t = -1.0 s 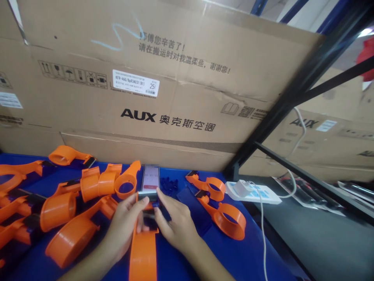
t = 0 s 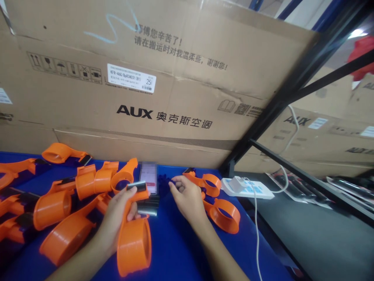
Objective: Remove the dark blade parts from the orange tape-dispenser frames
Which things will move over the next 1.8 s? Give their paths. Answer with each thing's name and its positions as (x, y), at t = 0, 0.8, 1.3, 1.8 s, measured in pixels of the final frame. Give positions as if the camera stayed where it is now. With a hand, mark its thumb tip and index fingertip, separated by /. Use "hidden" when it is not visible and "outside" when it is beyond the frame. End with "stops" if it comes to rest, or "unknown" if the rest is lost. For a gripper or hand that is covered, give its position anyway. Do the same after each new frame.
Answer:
black blade holder: (138, 187) (143, 191) (153, 188) (147, 201)
right hand: (173, 180)/(172, 180) (172, 177)/(169, 175) (159, 192)/(154, 183) (152, 202)/(149, 195)

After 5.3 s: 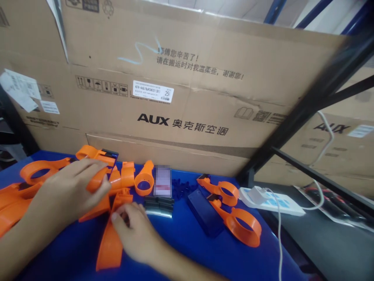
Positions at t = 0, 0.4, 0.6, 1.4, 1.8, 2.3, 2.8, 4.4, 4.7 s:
orange tape-dispenser frame: (112, 238) (114, 237) (109, 229) stops
orange tape-dispenser frame: hidden (101, 167) (123, 197) (177, 231) (169, 240) (156, 240) (156, 243) hidden (148, 246)
dark blue blade guard: hidden (118, 151) (142, 177) (182, 204) (171, 211) (161, 212) (161, 215) (166, 219) (196, 198)
black blade holder: hidden (120, 142) (151, 159) (182, 186) (172, 191) (161, 192) (161, 196) hidden (156, 193)
right hand: (114, 213)/(114, 216) (121, 218)/(113, 220) (157, 194)/(149, 187) (179, 189)/(177, 185) (170, 194)/(168, 188) (165, 202)/(168, 204) (168, 206)/(176, 221) (173, 205)/(171, 212) (200, 187)/(196, 179)

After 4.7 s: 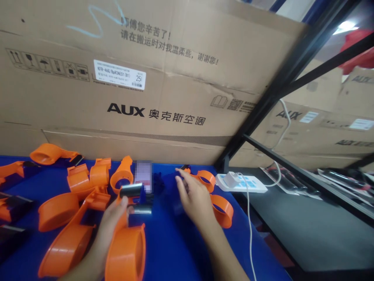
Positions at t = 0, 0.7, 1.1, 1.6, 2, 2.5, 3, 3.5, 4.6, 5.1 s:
orange tape-dispenser frame: (125, 246) (129, 248) (131, 244) (132, 249) (132, 249) (129, 249) (134, 247) stops
small blue plastic clip: hidden hidden (143, 201) (145, 206) (143, 205) (143, 204) (143, 203) (145, 205) (167, 195) hidden
black blade holder: (131, 190) (138, 193) (137, 193) (137, 199) (136, 198) (138, 198) (136, 198) (136, 199) stops
left hand: (125, 194)/(129, 199) (135, 196)/(133, 203) (138, 196)/(140, 198) (140, 198)/(137, 209) (138, 197)/(138, 210) (136, 196)/(132, 220) (138, 197)/(138, 203) (140, 197)/(137, 205) (141, 198)/(141, 203) (142, 200)/(142, 204)
right hand: (176, 178)/(173, 170) (179, 182)/(177, 176) (147, 204)/(145, 184) (147, 208)/(143, 190) (147, 207)/(143, 186) (146, 207)/(140, 186) (147, 208)/(142, 191) (148, 208)/(143, 194) (165, 193)/(160, 187) (161, 194)/(155, 186)

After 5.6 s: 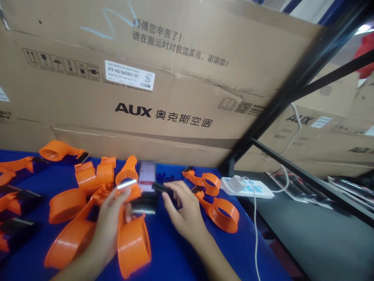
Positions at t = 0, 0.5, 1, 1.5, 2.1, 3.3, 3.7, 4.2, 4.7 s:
orange tape-dispenser frame: (133, 238) (114, 235) (121, 252) (109, 248) (109, 250) (126, 230) (126, 230) (124, 239) (83, 242)
orange tape-dispenser frame: (58, 151) (58, 151) (58, 151) (58, 151) (58, 151) (58, 151) (58, 151) (44, 141) (25, 125)
orange tape-dispenser frame: (10, 170) (10, 170) (10, 170) (10, 170) (10, 170) outside outside outside outside
black blade holder: (162, 189) (140, 207) hidden hidden hidden hidden hidden hidden hidden
silver metal blade: (127, 184) (112, 184) (133, 198) (168, 182) (132, 217) hidden hidden hidden hidden
left hand: (133, 185)/(134, 192) (119, 187)/(116, 195) (135, 203)/(136, 205) (123, 197)/(127, 193) (121, 197)/(128, 195) (41, 147)/(29, 138) unknown
right hand: (165, 194)/(161, 188) (146, 212)/(142, 205) (147, 204)/(143, 199) (171, 187)/(170, 190) (137, 219)/(135, 215) (140, 243)/(134, 209) (138, 247)/(134, 210) (132, 254)/(127, 217) (96, 245)/(91, 219)

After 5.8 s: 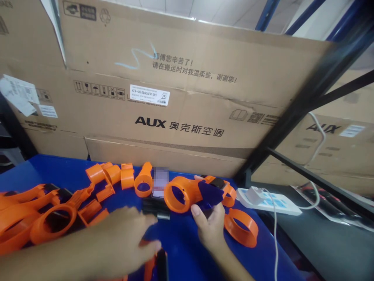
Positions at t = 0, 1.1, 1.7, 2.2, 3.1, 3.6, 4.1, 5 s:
orange tape-dispenser frame: (184, 194) (166, 222) (158, 225) (155, 239) (152, 242) (133, 239) (137, 243) (143, 241)
orange tape-dispenser frame: (146, 264) (81, 214) (91, 216) stops
dark blue blade guard: (209, 194) (184, 188) (166, 201) (158, 214) (159, 214) (184, 198) (193, 202) (196, 200)
left hand: (157, 240)/(155, 227) (126, 223)/(136, 200) (162, 186)/(163, 184) (161, 196)/(163, 194) (158, 192)/(160, 194) (143, 186)/(147, 193) (148, 191)/(151, 202) (152, 193)/(151, 209)
right hand: (193, 199)/(196, 178) (184, 198)/(164, 195) (172, 195)/(175, 208) (165, 204)/(165, 216) (166, 204)/(163, 214) (191, 190)/(187, 184) (199, 191)/(194, 186) (195, 195)/(193, 183)

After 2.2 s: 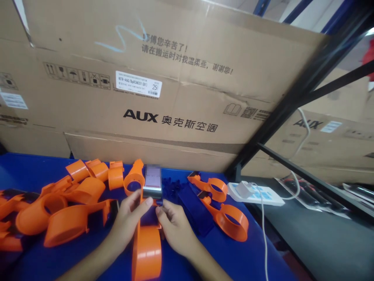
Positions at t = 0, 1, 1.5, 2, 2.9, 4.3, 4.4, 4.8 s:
orange tape-dispenser frame: (146, 244) (142, 248) (120, 247) (126, 250) (133, 247) (145, 252) (143, 252) (141, 252)
dark blue blade guard: (150, 215) (150, 216) (177, 196) (186, 199) (189, 197) hidden hidden hidden
left hand: (152, 196)/(155, 193) (149, 192)/(151, 194) (132, 187)/(137, 193) (138, 191)/(141, 202) (143, 193)/(142, 209) (153, 200)/(150, 212) (152, 198)/(150, 212) (148, 197)/(150, 216)
right hand: (157, 205)/(157, 216) (158, 204)/(155, 215) (184, 188)/(180, 182) (193, 188)/(187, 182) (188, 192)/(186, 180) (162, 216)/(158, 192) stops

